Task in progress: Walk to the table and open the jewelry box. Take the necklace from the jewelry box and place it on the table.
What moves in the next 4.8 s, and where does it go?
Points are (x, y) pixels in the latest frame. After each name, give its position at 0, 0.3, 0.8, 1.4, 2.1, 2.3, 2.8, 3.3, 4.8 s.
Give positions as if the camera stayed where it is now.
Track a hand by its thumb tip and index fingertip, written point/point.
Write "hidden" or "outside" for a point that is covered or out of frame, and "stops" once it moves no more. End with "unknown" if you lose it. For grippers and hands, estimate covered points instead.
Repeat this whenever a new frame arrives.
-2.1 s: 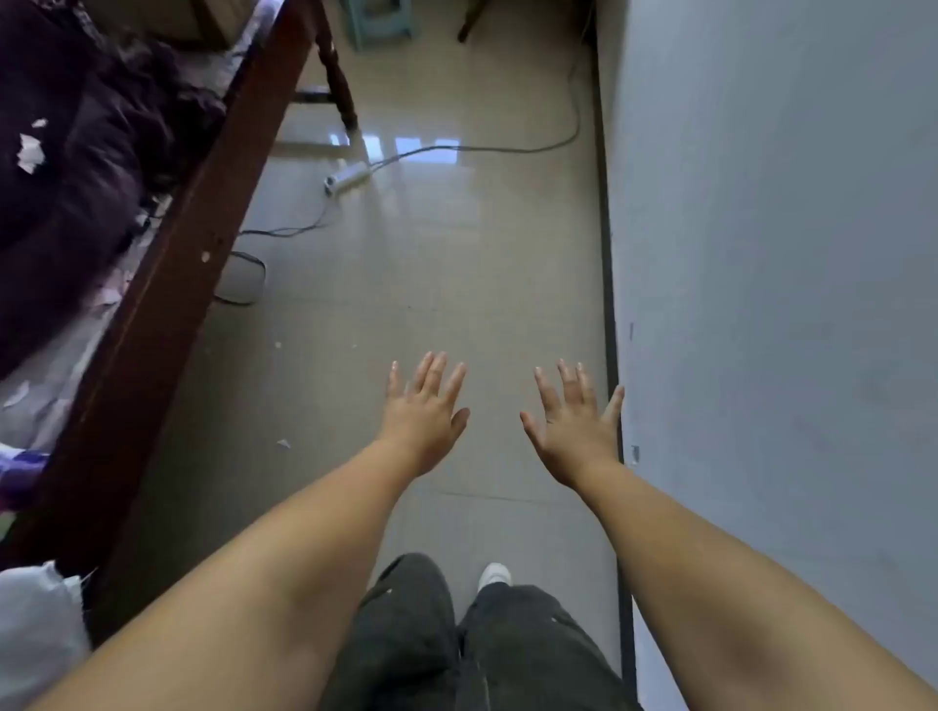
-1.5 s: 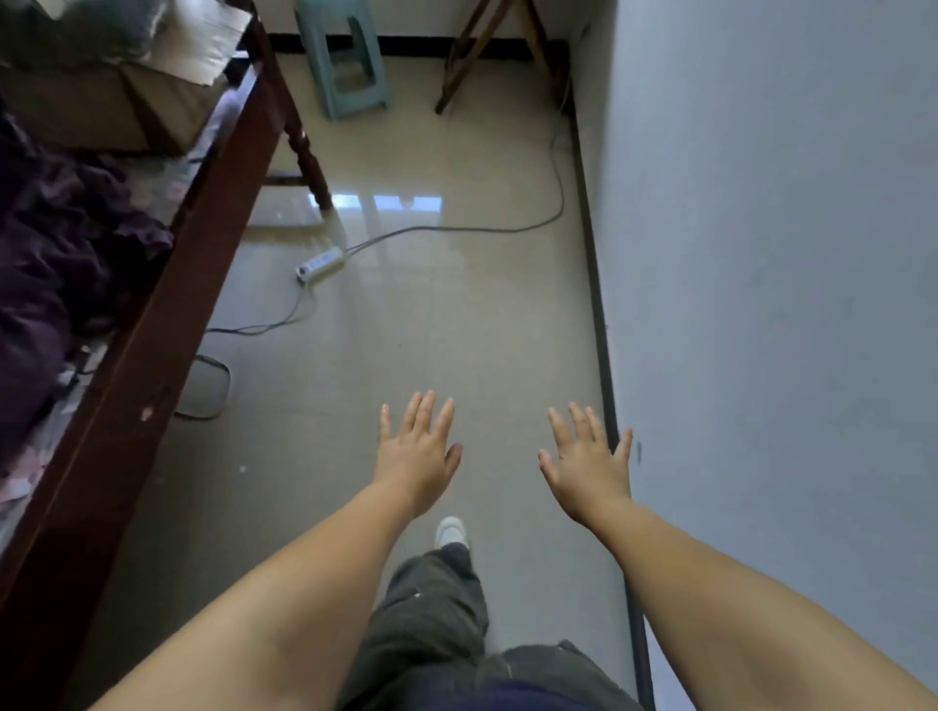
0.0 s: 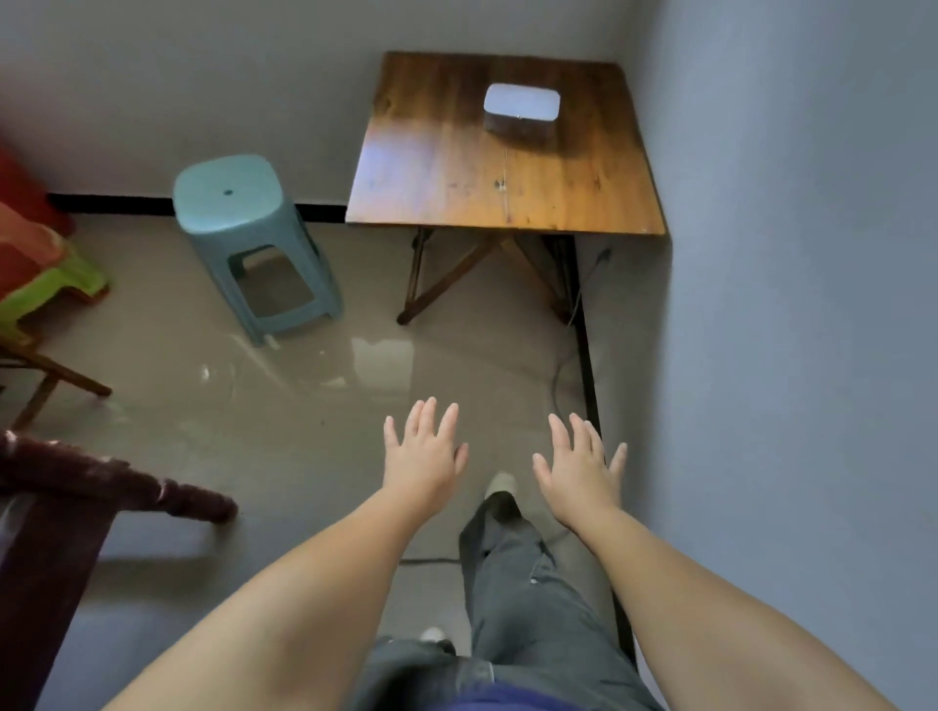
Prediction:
silver necklace with pale rounded pendant: hidden hidden hidden hidden (502, 102) (502, 102) hidden hidden (504, 49)
left hand: (461, 436)/(450, 398) (485, 262)/(470, 238) (495, 145)/(485, 130) (493, 85)/(493, 96) (490, 114)/(486, 105) (489, 115)/(486, 107) (489, 114)/(486, 107) (490, 111)/(487, 107) (494, 18)/(509, 25)
right hand: (541, 449)/(556, 411) (552, 273)/(561, 249) (528, 147)/(539, 132) (518, 131)/(516, 111) (552, 72)/(560, 56) (519, 68)/(514, 69) (499, 114)/(496, 113) (510, 111)/(501, 110) (514, 18)/(506, 15)

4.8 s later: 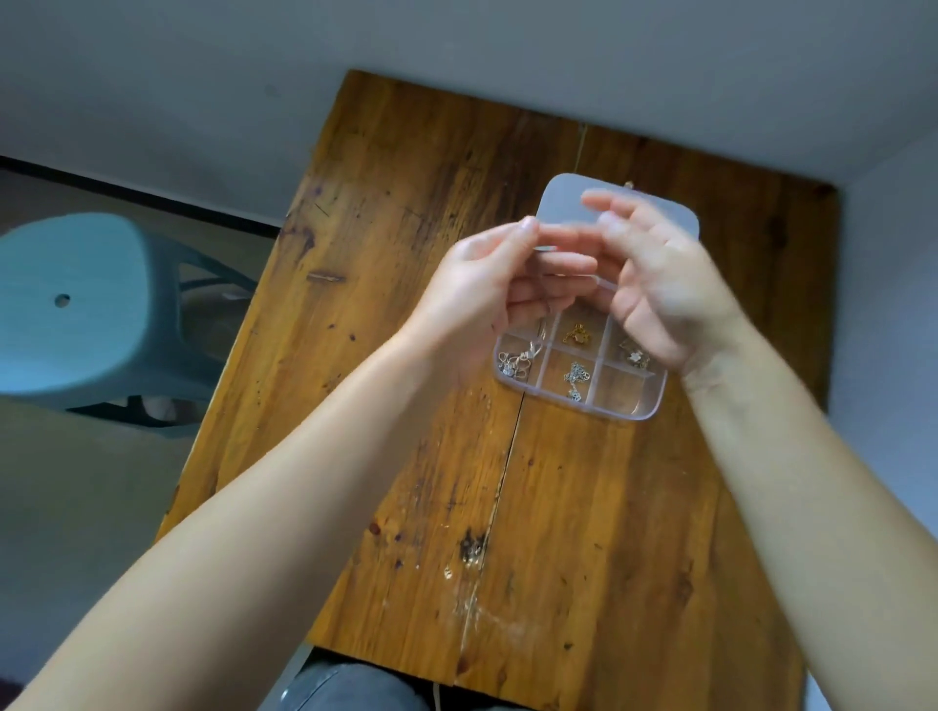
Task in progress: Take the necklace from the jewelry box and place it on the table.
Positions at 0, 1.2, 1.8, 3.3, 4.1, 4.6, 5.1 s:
silver necklace with pale rounded pendant: (539, 315) (289, 406) (288, 403) (290, 417) (314, 380) stops
gold necklace with red pendant: (579, 336) (579, 336) (579, 336) (579, 336) (576, 329) (544, 330) (384, 447)
left hand: (532, 225)/(575, 248) (332, 301)/(337, 317) (320, 391)/(354, 380) (338, 322)/(348, 332) (498, 369)/(508, 350) (556, 354)/(573, 314) (399, 335)/(390, 372)
right hand: (597, 219)/(575, 204) (275, 504)/(249, 508) (330, 404)/(299, 408) (298, 541)/(287, 505) (575, 326)/(594, 319) (555, 326)/(543, 315) (403, 496)/(397, 493)

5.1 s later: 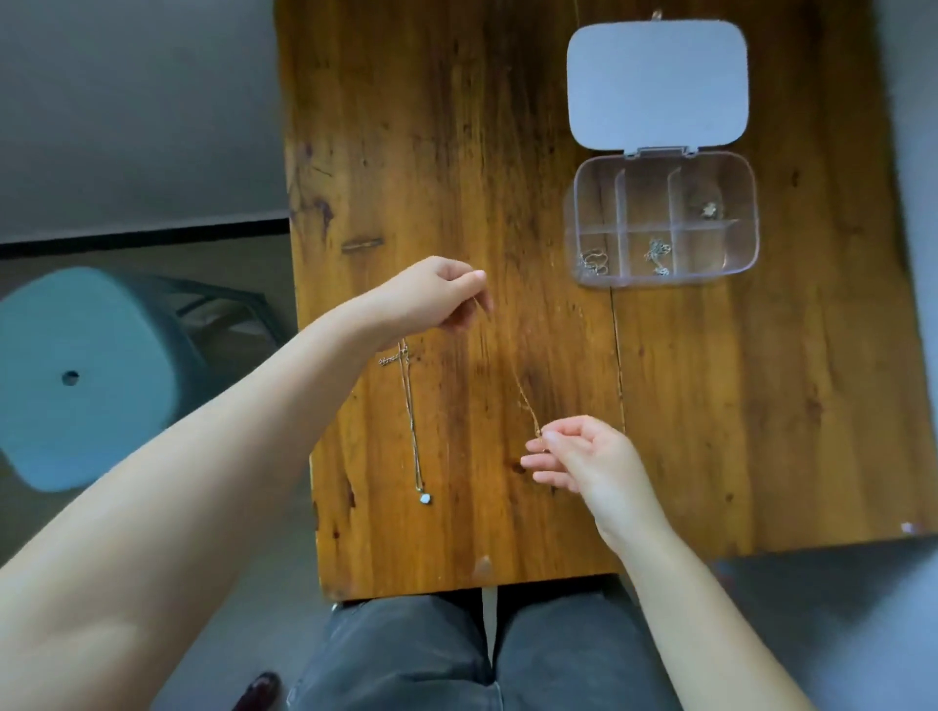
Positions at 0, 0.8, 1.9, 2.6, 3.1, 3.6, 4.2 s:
gold necklace with red pendant: (520, 388) (499, 427) stops
thin necklace with white flower pendant: (708, 208) (708, 208) (734, 216) (575, 396) (542, 420) stops
silver necklace with round white pendant: (592, 262) (592, 262) (592, 262) (592, 262) (592, 262) (588, 269) (712, 265)
left hand: (481, 274)/(488, 315) (554, 273)/(561, 231) (730, 237)/(722, 240) (567, 298)/(535, 313) (549, 299)/(554, 263) (579, 264)/(577, 252) (699, 265)/(678, 290)
right hand: (545, 429)/(538, 428) (703, 283)/(682, 286) (764, 207)/(752, 204) (594, 462)/(597, 460) (614, 368)/(608, 362) (587, 271)/(576, 273) (741, 260)/(739, 251)

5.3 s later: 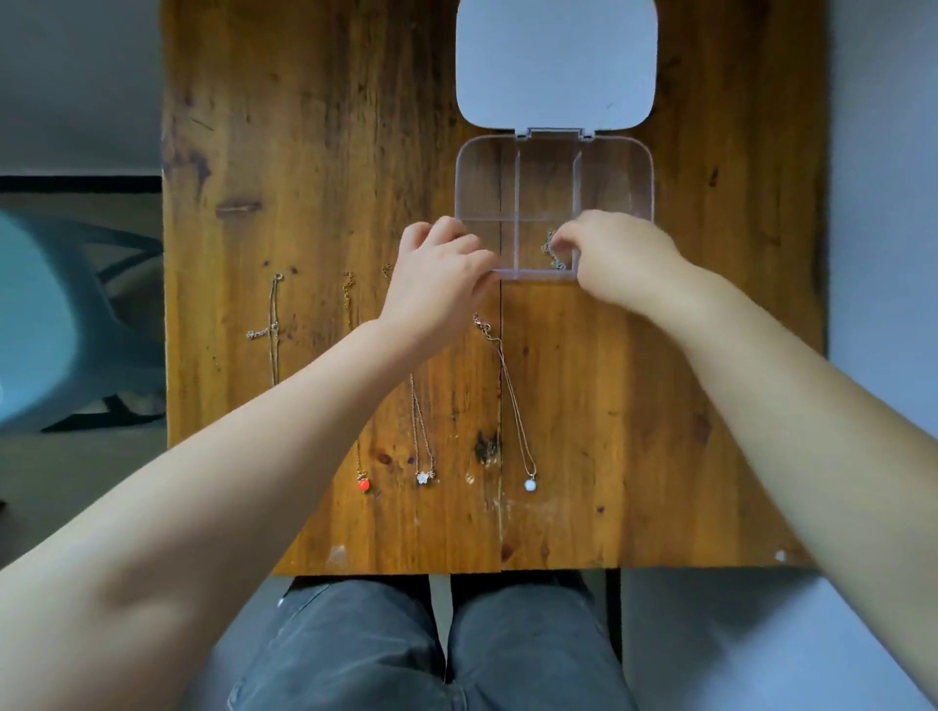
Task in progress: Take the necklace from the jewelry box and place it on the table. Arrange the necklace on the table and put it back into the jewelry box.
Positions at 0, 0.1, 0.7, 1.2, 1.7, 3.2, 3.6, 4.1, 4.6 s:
silver necklace with pale rounded pendant: (274, 352) (274, 352) (274, 352) (274, 352) (274, 352) (230, 389) (418, 210) (488, 192) (480, 195)
fine silver necklace with small sparkly pendant: (554, 251) (557, 256) (550, 248) (670, 323) (625, 426) (607, 408) stops
left hand: (489, 266)/(487, 261) (492, 263)/(491, 261) (499, 262)/(499, 253) (613, 264)/(593, 307) (626, 339)/(609, 325) (185, 417)/(195, 422) (330, 250)/(342, 262) (468, 179)/(462, 179) (392, 481)/(356, 472)
right hand: (584, 255)/(550, 237) (572, 261)/(549, 246) (557, 258)/(549, 256) (705, 354)/(696, 329) (625, 487)/(626, 487) (267, 425)/(268, 429) (497, 160)/(483, 160) (512, 158)/(486, 171) (363, 361)/(341, 347)

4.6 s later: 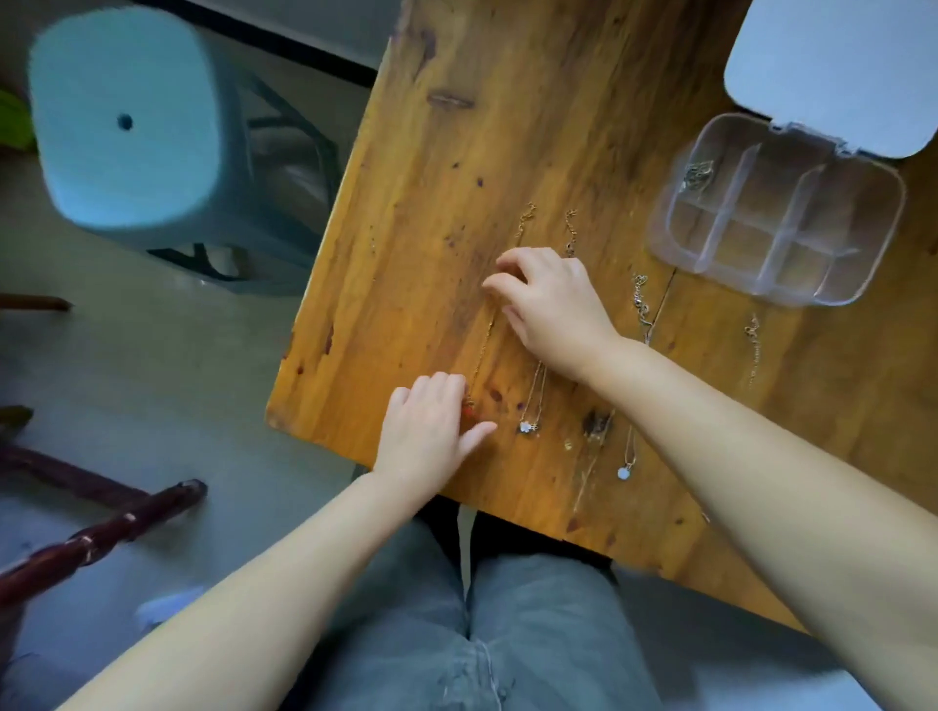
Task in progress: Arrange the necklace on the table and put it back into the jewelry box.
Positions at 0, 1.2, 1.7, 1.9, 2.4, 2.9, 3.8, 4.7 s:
gold necklace with red pendant: (491, 323) (499, 299) (647, 212) (788, 165) (763, 196) (767, 188) stops
silver necklace with round white pendant: (640, 334) (640, 334) (640, 334) (640, 334) (640, 334) (643, 384) (701, 231) (699, 242)
fine silver necklace with small sparkly pendant: (753, 359) (753, 359) (753, 359) (753, 359) (753, 359) (753, 359) hidden (776, 407)
left hand: (492, 419)/(458, 398) (444, 389)/(452, 376) (553, 217)/(573, 216) (683, 160)/(713, 165) (743, 166)/(757, 173) (646, 321)/(646, 322) (697, 198)/(705, 202) (783, 348)/(775, 342)
right hand: (514, 296)/(494, 275) (479, 389)/(472, 371) (727, 201)/(728, 217) (935, 142)/(925, 146) (816, 233)/(792, 213) (642, 442)/(676, 419) (730, 219)/(708, 205) (753, 402)/(791, 374)

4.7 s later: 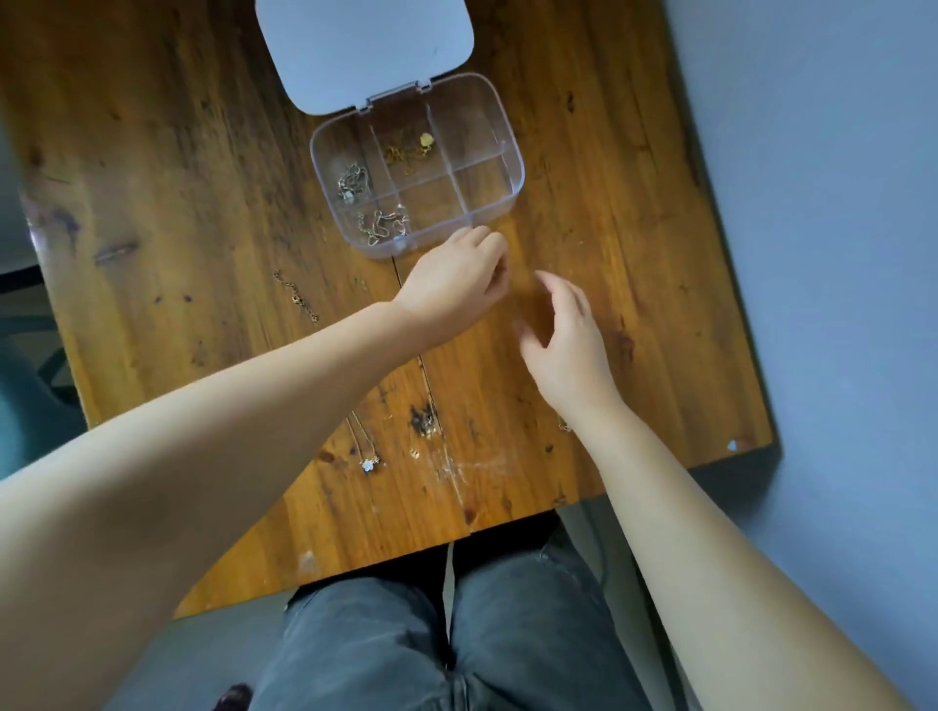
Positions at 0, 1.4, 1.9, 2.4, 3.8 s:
clear jewelry box with white lid: (413, 144) (413, 144) (413, 144) (413, 144) (427, 163)
thin necklace with white flower pendant: (359, 428) (359, 428) (328, 406) (656, 332) (657, 324)
fine silver necklace with small sparkly pendant: (516, 315) (429, 216) stops
left hand: (501, 263)/(497, 260) (276, 308)/(300, 264) (308, 308)/(303, 303) (611, 212)/(616, 210) (319, 163)/(322, 127)
right hand: (515, 318)/(530, 275) (376, 448)/(384, 419) (381, 451)/(387, 444) (655, 414)/(660, 408) (512, 109)/(492, 90)

